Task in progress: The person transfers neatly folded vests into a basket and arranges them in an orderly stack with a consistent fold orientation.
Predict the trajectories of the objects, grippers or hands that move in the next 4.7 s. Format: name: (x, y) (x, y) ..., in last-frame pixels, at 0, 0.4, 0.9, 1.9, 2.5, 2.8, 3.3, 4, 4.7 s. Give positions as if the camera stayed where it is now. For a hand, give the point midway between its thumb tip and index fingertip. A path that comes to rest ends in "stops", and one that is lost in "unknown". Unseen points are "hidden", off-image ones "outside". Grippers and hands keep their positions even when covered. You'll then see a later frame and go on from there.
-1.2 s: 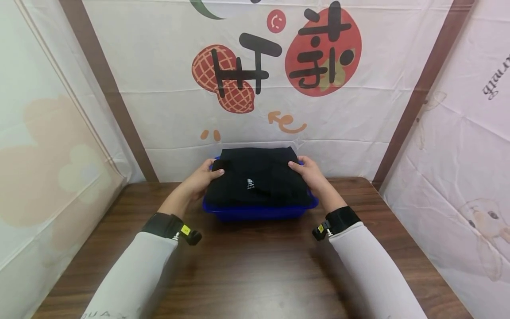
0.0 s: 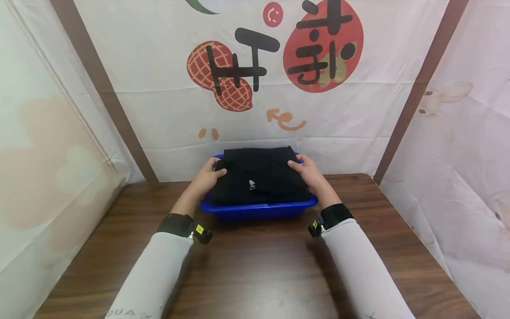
folded black vest: (259, 176) (259, 180) (258, 181) (258, 183) (259, 184) stops
left hand: (215, 167) (215, 169) (214, 170) (217, 169) (217, 169) (216, 171) (214, 172) (214, 176) (216, 178)
right hand: (279, 161) (279, 163) (277, 164) (278, 164) (276, 165) (276, 166) (276, 168) stops

